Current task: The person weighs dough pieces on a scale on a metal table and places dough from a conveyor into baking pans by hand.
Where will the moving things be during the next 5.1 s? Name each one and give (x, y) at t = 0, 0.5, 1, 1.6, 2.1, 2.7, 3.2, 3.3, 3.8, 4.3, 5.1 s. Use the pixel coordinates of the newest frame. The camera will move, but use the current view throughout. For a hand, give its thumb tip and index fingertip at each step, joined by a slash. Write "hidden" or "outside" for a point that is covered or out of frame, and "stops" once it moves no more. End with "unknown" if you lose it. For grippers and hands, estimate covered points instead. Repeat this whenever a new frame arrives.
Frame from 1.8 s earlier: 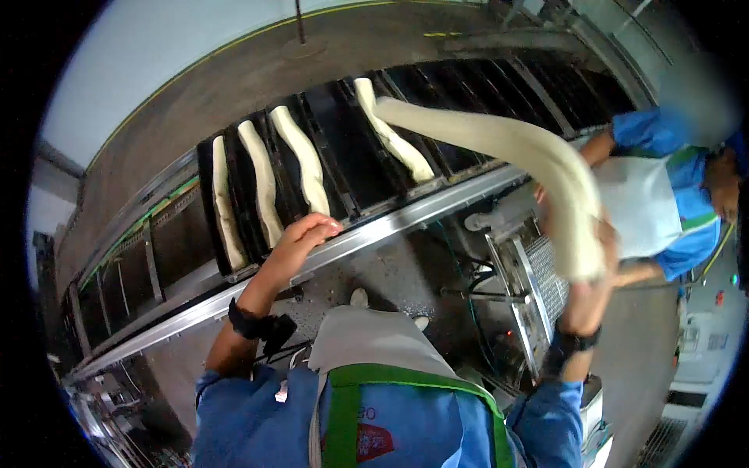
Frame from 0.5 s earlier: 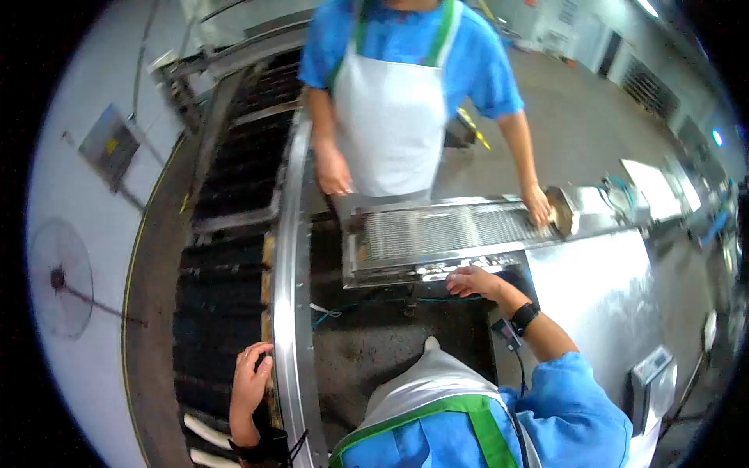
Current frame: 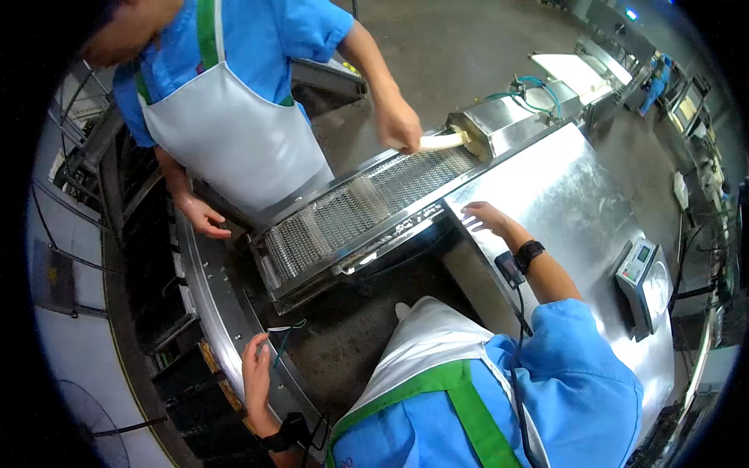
long pale dough log: hidden hidden hidden hidden (450, 148) (434, 160) (355, 175) (297, 202) (146, 384) (167, 389) (178, 387)
black five-slot baking pan: (208, 409) outside outside outside outside outside outside outside outside outside hidden
black five-slot baking pan: (158, 281) (158, 281) (169, 313) (168, 311) (166, 305) (161, 298) (164, 322) (165, 328) (166, 332) (162, 333) (159, 328)
left hand: (264, 347)/(265, 338) (203, 347)/(198, 353) (198, 362)/(205, 369) (201, 365)/(210, 378) (200, 364)/(194, 358) (206, 368)/(189, 352) (191, 365)/(198, 377) (191, 368)/(200, 377) (192, 385)/(203, 383) (186, 386)/(197, 382) (195, 377)/(191, 374)
right hand: (463, 210)/(460, 213) (431, 184)/(430, 188) (403, 205)/(404, 208) (388, 206)/(389, 208) (426, 188)/(428, 187) (458, 149)/(454, 136) (387, 163)/(377, 154) (321, 188)/(315, 175) (146, 370)/(152, 365) (198, 376)/(192, 365) (388, 238)/(387, 229)

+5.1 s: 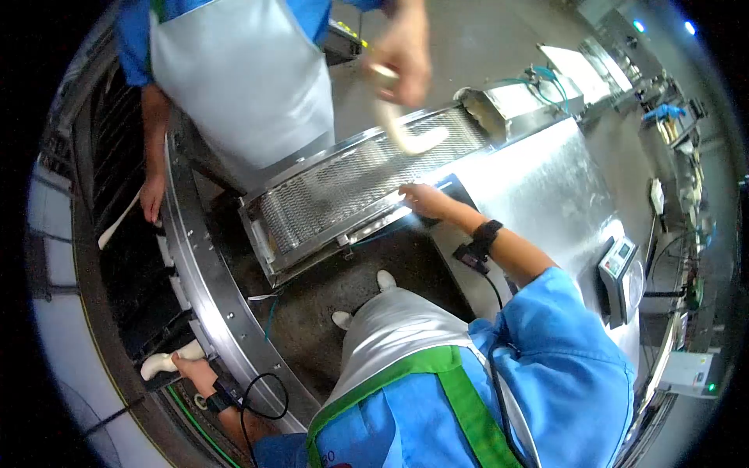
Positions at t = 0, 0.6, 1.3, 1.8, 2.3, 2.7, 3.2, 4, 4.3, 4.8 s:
long pale dough log: hidden hidden hidden (468, 127) (453, 145) (480, 133) (133, 281) (155, 354) (175, 359) (175, 359)
black five-slot baking pan: (143, 298) (142, 297) (144, 304) (145, 307) (151, 303) (154, 311) (156, 338) (145, 315) (151, 310) (156, 309)
left hand: (183, 351)/(179, 348) (175, 359)/(180, 371) (169, 362)/(178, 374) (176, 372)/(180, 377) (180, 367)/(182, 374) (185, 367)/(184, 374) (194, 383)/(191, 390) (192, 382)/(190, 384) (194, 381)/(191, 381) (189, 377)/(189, 383)
right hand: (402, 202)/(401, 194) (470, 183)/(472, 175) (468, 171)/(471, 169) (468, 155)/(469, 152) (449, 127)/(453, 136) (490, 140)/(488, 123) (175, 243)/(175, 215) (189, 337)/(181, 332) (206, 319)/(189, 310) (459, 215)/(462, 208)

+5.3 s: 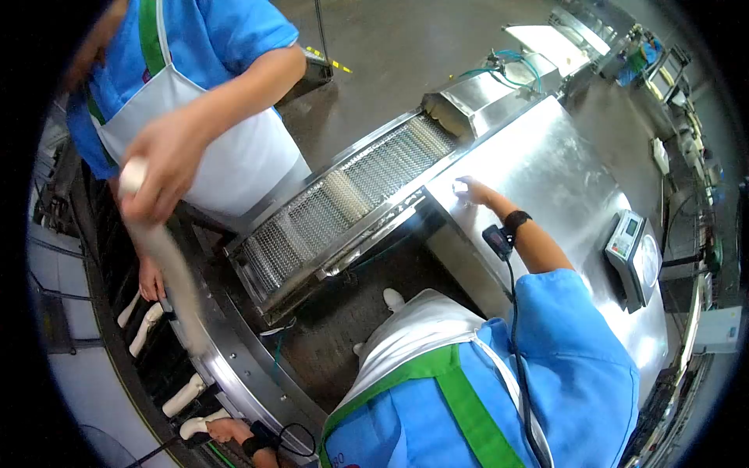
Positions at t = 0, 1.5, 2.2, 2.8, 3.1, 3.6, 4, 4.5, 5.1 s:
long pale dough log: hidden (434, 124) (428, 143) (438, 144) (423, 159) (394, 164) (377, 173) (355, 171) (221, 207)
black five-slot baking pan: (166, 363) (175, 376) (174, 383) (177, 402) (220, 450) outside stops
black five-slot baking pan: (123, 245) (123, 245) (123, 245) (123, 245) (123, 245) (123, 245) (127, 245) (155, 312) (223, 403)
left hand: (206, 420)/(211, 425) (212, 441)/(214, 444) (261, 460)/(255, 462) (259, 459)/(262, 459) outside (149, 299)/(143, 299) (152, 269)/(145, 270) (163, 320)/(159, 320) (210, 364)/(207, 362)
right hand: (455, 197)/(454, 183) (437, 144)/(446, 142) (429, 143)/(429, 134) (442, 140)/(436, 133) (436, 165)/(426, 164) (411, 184)/(405, 168) (389, 162)/(382, 175) (365, 157)/(356, 171) (214, 195)/(219, 204)

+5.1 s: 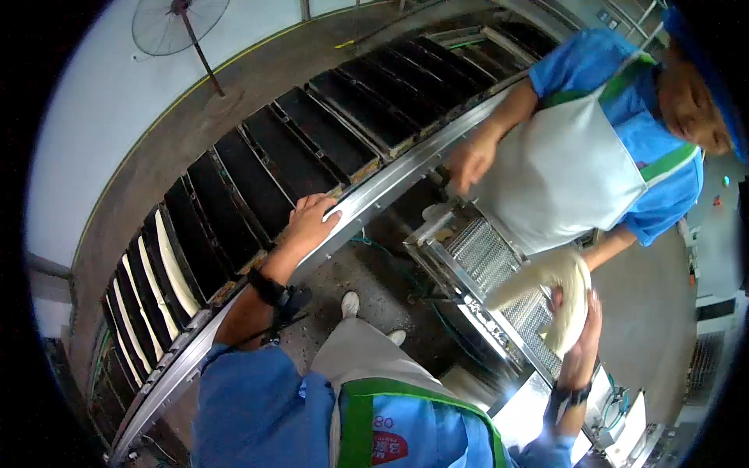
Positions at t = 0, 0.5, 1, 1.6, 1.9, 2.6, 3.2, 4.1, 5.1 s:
long pale dough log: (564, 275) (392, 85) (349, 125) (378, 113) (368, 117) stops
long pale dough log: hidden hidden hidden (584, 313) (584, 313) (573, 312) (573, 194) (399, 109) (399, 109)
black five-slot baking pan: (398, 91) (398, 91) (399, 86) (445, 93) (432, 103) (440, 108) (418, 104) (421, 101) (454, 103)
left hand: (337, 215)/(333, 203) (306, 214)/(303, 198) (369, 142)/(357, 148) (389, 129)/(394, 136) (379, 129)/(386, 137) (402, 146)/(391, 132) (387, 142)/(364, 144) (408, 149)/(397, 153) (420, 148)/(415, 150)
right hand: (589, 290)/(570, 278) (397, 76)/(383, 87) (371, 152)/(375, 145) (426, 145)/(424, 132) (518, 269)/(520, 266) (562, 313)/(563, 313) (595, 236)/(588, 223) (459, 158)/(456, 156) (443, 160)/(446, 151)

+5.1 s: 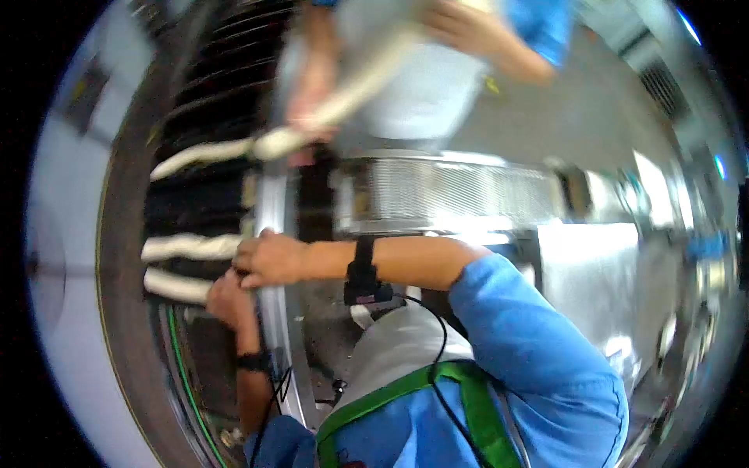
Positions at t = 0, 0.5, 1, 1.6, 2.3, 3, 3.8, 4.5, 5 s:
long pale dough log: hidden hidden hidden (557, 198) (577, 204) (147, 308) (188, 291) (158, 232) (158, 232)
black five-slot baking pan: (199, 205) (214, 198) (220, 193) (201, 205) (183, 264) (157, 308) (194, 279) (164, 248) (164, 248)
left hand: (235, 275)/(235, 280) (222, 272)/(215, 275) (217, 277)/(212, 277) (216, 299)/(208, 292) (220, 342)/(219, 340) (218, 383)/(218, 380) (191, 297)/(187, 295) (227, 54)/(248, 36) (270, 58)/(288, 44)
right hand: (248, 290)/(245, 264) (556, 209)/(551, 210) (568, 204)/(565, 207) (565, 192)/(564, 202) (586, 219)/(590, 204) (200, 286)/(191, 271) (362, 72)/(322, 93) (485, 40)/(442, 36) (525, 79)/(493, 67)

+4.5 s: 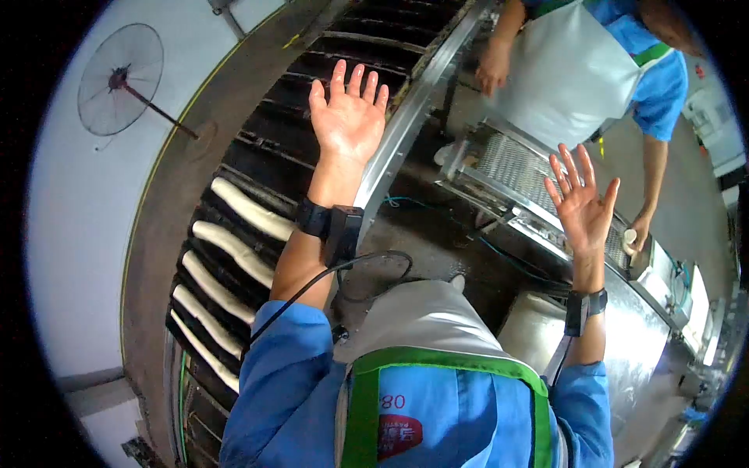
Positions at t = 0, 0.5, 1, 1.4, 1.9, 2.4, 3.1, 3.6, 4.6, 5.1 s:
long pale dough log: hidden hidden hidden hidden hidden (636, 227) (604, 228) (601, 217) (322, 78) (304, 90)
black five-slot baking pan: (392, 23) (392, 23) (392, 23) (384, 29) (391, 38) (424, 51) (400, 40) (387, 44) (337, 38) (317, 52)
left hand: (317, 81)/(350, 62) (373, 96)/(398, 81) (370, 76)/(381, 77) (363, 75)/(364, 92) (355, 83)/(360, 99) (370, 80)/(366, 86) (358, 90)/(354, 105) (355, 94)/(345, 113) (338, 96)/(343, 105) (305, 95)/(325, 93)
right hand: (621, 180)/(579, 149) (635, 229)/(611, 197) (634, 230)/(613, 206) (645, 216)/(629, 197) (633, 202)/(617, 188) (623, 221)/(610, 215) (616, 249)/(623, 237) (623, 239)/(627, 231) (350, 95)/(348, 88) (348, 94)/(344, 79)

